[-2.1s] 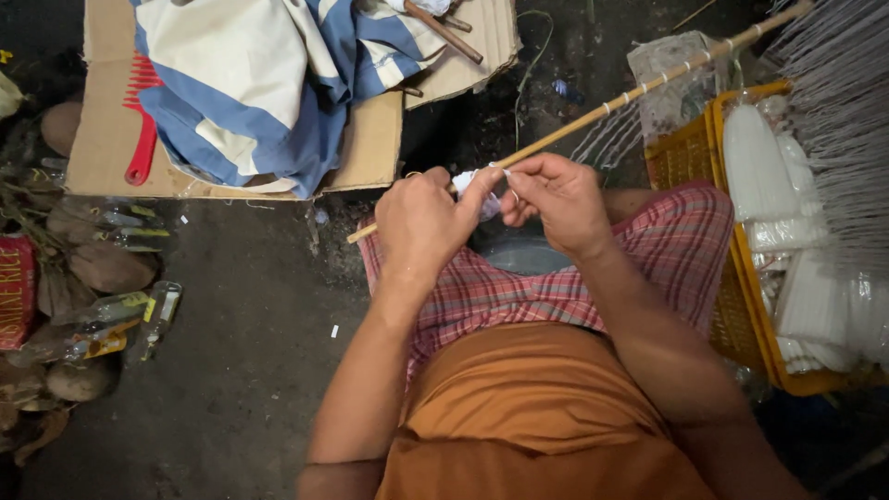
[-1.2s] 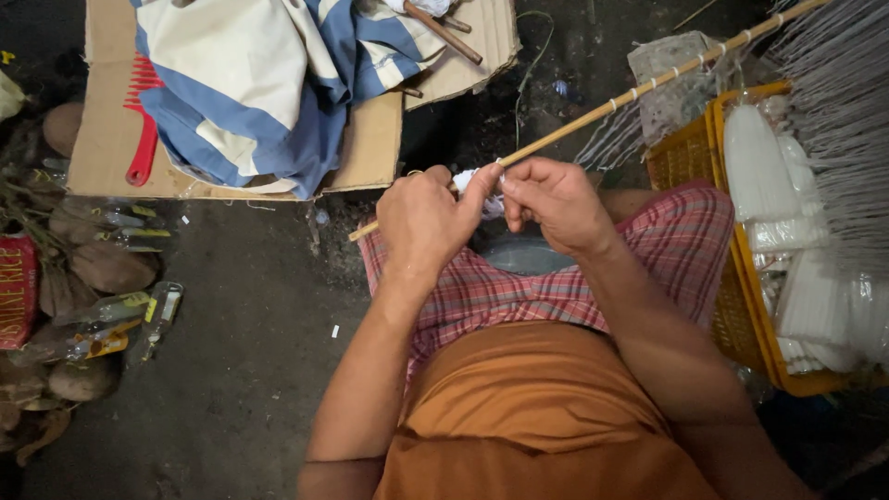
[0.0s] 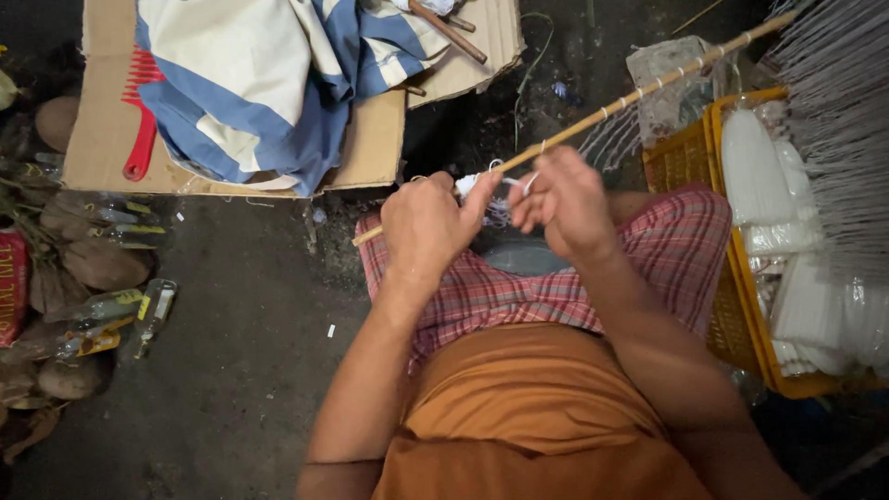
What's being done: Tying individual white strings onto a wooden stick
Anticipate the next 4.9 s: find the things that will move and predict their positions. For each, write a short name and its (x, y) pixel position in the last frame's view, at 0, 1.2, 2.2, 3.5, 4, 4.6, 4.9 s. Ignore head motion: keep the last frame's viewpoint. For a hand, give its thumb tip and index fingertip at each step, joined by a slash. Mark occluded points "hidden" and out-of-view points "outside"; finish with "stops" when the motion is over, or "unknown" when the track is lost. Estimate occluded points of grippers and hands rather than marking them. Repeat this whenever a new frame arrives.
light wooden stick with tied strings: (574, 129) (593, 124) (586, 132) (559, 136) (565, 139) (568, 140) (560, 146)
right hand: (537, 165)/(535, 162) (524, 171)/(515, 176) (521, 180)/(519, 175) (564, 153)/(554, 151) (557, 158)/(554, 162) (543, 166)/(540, 170) (563, 156)/(560, 155)

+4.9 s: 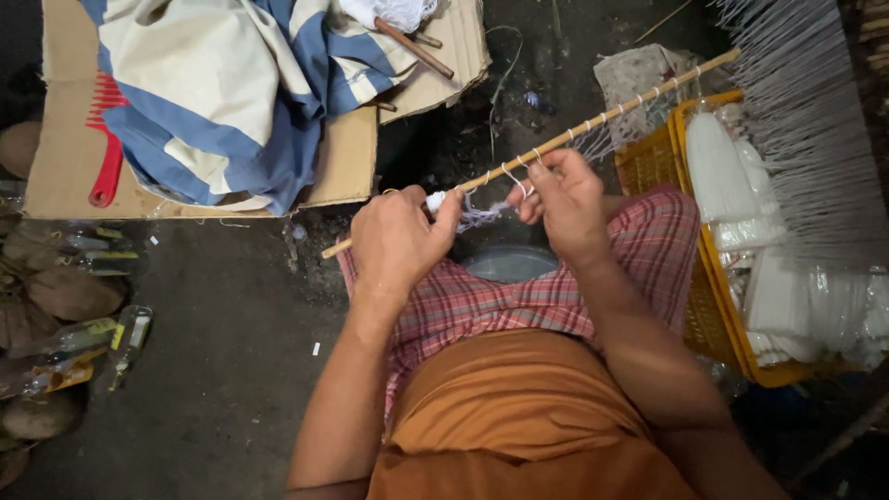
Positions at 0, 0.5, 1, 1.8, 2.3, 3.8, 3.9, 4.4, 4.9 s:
light wooden stick with tied strings: (531, 154) (567, 157) (569, 152) (525, 69) (537, 97) (618, 112) stops
small bunch of white strings: (443, 206) (460, 207) (459, 200) (435, 161) (453, 190) (478, 210) stops
left hand: (455, 198)/(425, 214) (471, 202)/(439, 218) (472, 189)/(436, 210) (428, 125)/(389, 168) (442, 149)/(407, 186) (470, 177)/(445, 206) (465, 178)/(445, 205) (464, 180)/(447, 206) (473, 182)/(440, 207)
right hand: (535, 164)/(533, 163) (569, 186)/(562, 197) (599, 167)/(588, 172) (543, 185)/(540, 188) (556, 137)/(558, 134) (482, 190)/(480, 177) (487, 188)/(485, 183) (499, 184)/(495, 183) (504, 184)/(503, 178)

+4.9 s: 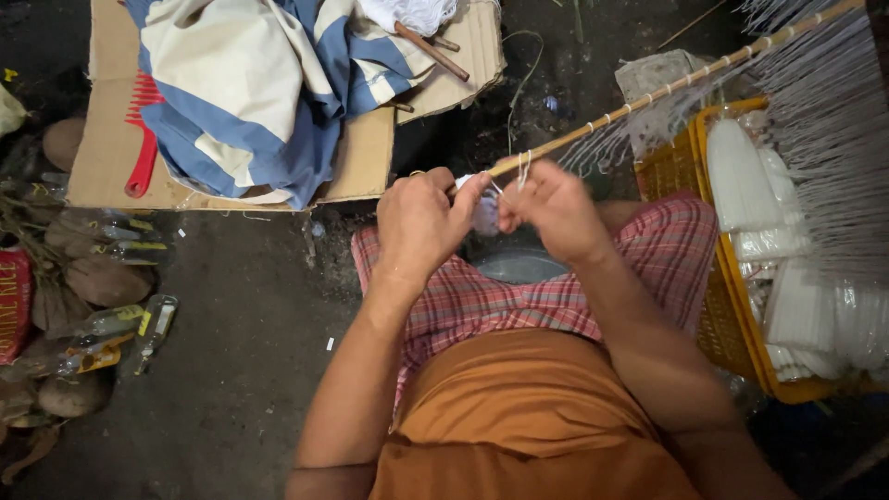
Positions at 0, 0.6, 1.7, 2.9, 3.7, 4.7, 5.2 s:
light wooden stick with tied strings: (618, 114) (609, 112) (610, 122) (635, 115) (600, 72) (578, 61) (603, 79)
small bunch of white strings: (483, 206) (483, 204) (475, 203) (481, 200) (454, 187) (453, 140) (483, 202)
left hand: (481, 179)/(449, 203) (469, 178)/(452, 200) (474, 184)/(446, 207) (482, 185)/(452, 205) (466, 148)/(440, 169) (462, 131)/(444, 104) (463, 172)/(459, 148)
right hand: (514, 183)/(513, 177) (510, 174)/(508, 173) (553, 160)/(553, 163) (581, 173)/(569, 174) (564, 193)/(561, 204) (527, 198)/(529, 194) (496, 145)/(500, 161)

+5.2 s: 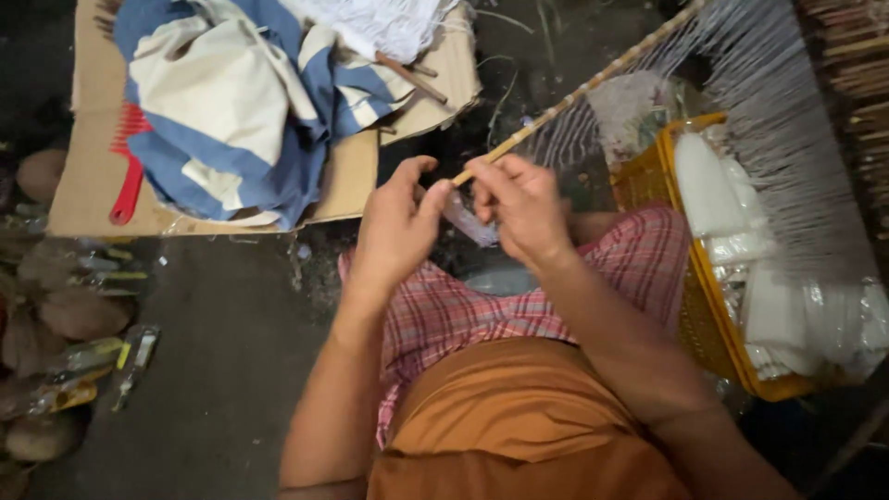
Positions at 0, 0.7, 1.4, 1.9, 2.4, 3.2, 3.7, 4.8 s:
light wooden stick with tied strings: (569, 100) (590, 112) (580, 115) (572, 117) (585, 118) (585, 116) (574, 98) (583, 101)
left hand: (445, 189)/(441, 167) (441, 202)/(457, 181) (440, 206)/(456, 193) (444, 207)/(461, 185) (447, 214)/(469, 187) (437, 220)/(458, 194) (429, 209)/(451, 182) (438, 195)/(447, 181)
right hand: (475, 164)/(479, 178) (479, 196)/(475, 191) (481, 200)/(479, 199) (495, 189)/(484, 196) (492, 195)/(491, 200) (521, 183)/(517, 184) (516, 253)/(521, 252) (483, 223)/(479, 230)

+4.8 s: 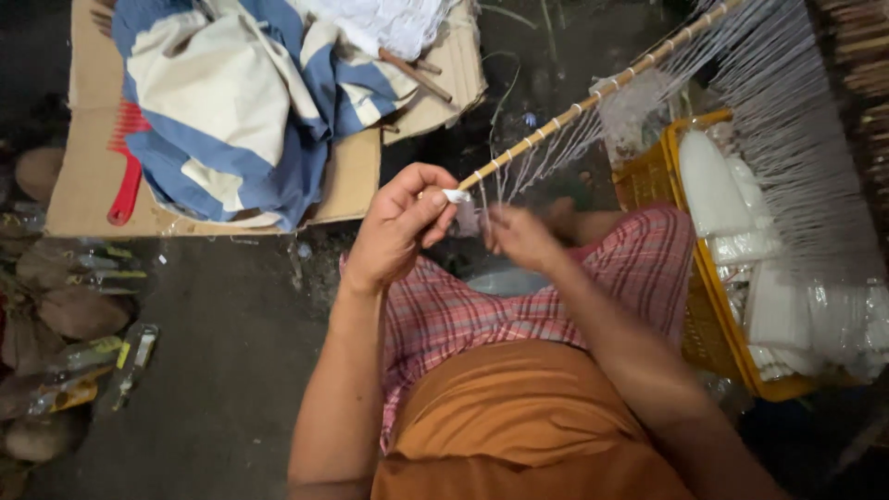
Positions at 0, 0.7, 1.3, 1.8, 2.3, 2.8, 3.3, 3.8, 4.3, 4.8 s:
light wooden stick with tied strings: (594, 97) (585, 90) (590, 97) (608, 100) (629, 114) outside outside outside outside hidden
small bunch of white strings: (461, 206) (463, 203) (483, 198) (512, 208) (534, 218) (461, 254) (458, 257) (456, 257) (445, 258) (461, 245)
left hand: (444, 193)/(453, 180) (431, 188)/(438, 174) (467, 191)/(471, 179) (504, 223)/(514, 188) (534, 219)/(528, 219) (447, 248)/(446, 250) (448, 246)/(447, 251) (445, 247)/(444, 251) (430, 252)/(432, 254) (455, 244)/(455, 249)
right hand: (488, 221)/(484, 228) (524, 167)/(523, 163) (508, 177)/(504, 178) (531, 175)/(531, 183) (579, 168)/(579, 180) outside outside outside outside unknown

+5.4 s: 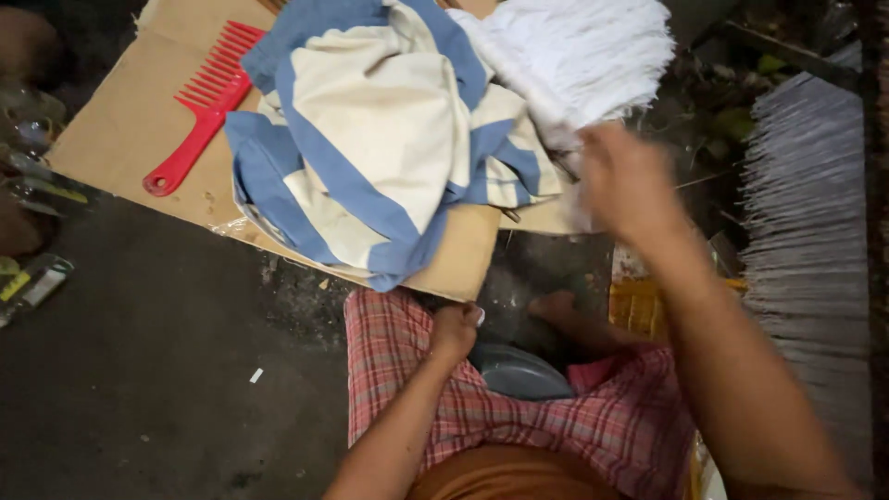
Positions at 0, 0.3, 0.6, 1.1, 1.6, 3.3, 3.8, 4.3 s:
small bunch of white strings: (479, 317) (484, 316) (485, 317) (487, 320) (497, 354) (489, 317) (543, 299) (681, 409)
large white string bundle on a rod: (576, 62) (589, 33) (588, 19) stops
bare brown wooden stick: hidden (503, 47) (490, 33) (470, 12) (462, 0) (645, 425) (657, 399) (669, 435)
left hand: (479, 312)/(480, 319) (487, 305)/(487, 298) (485, 298)/(485, 298) (490, 316)/(488, 319) (495, 348)/(491, 354) (470, 307)/(494, 298) (531, 323)/(527, 281) (714, 429)/(716, 394)
right hand: (591, 155)/(582, 139) (648, 30)/(644, 8) (539, 115)/(537, 106) (551, 106)/(548, 102) (577, 120)/(571, 115) (728, 489)/(718, 472) (729, 499)/(729, 475) (669, 443)/(652, 441)

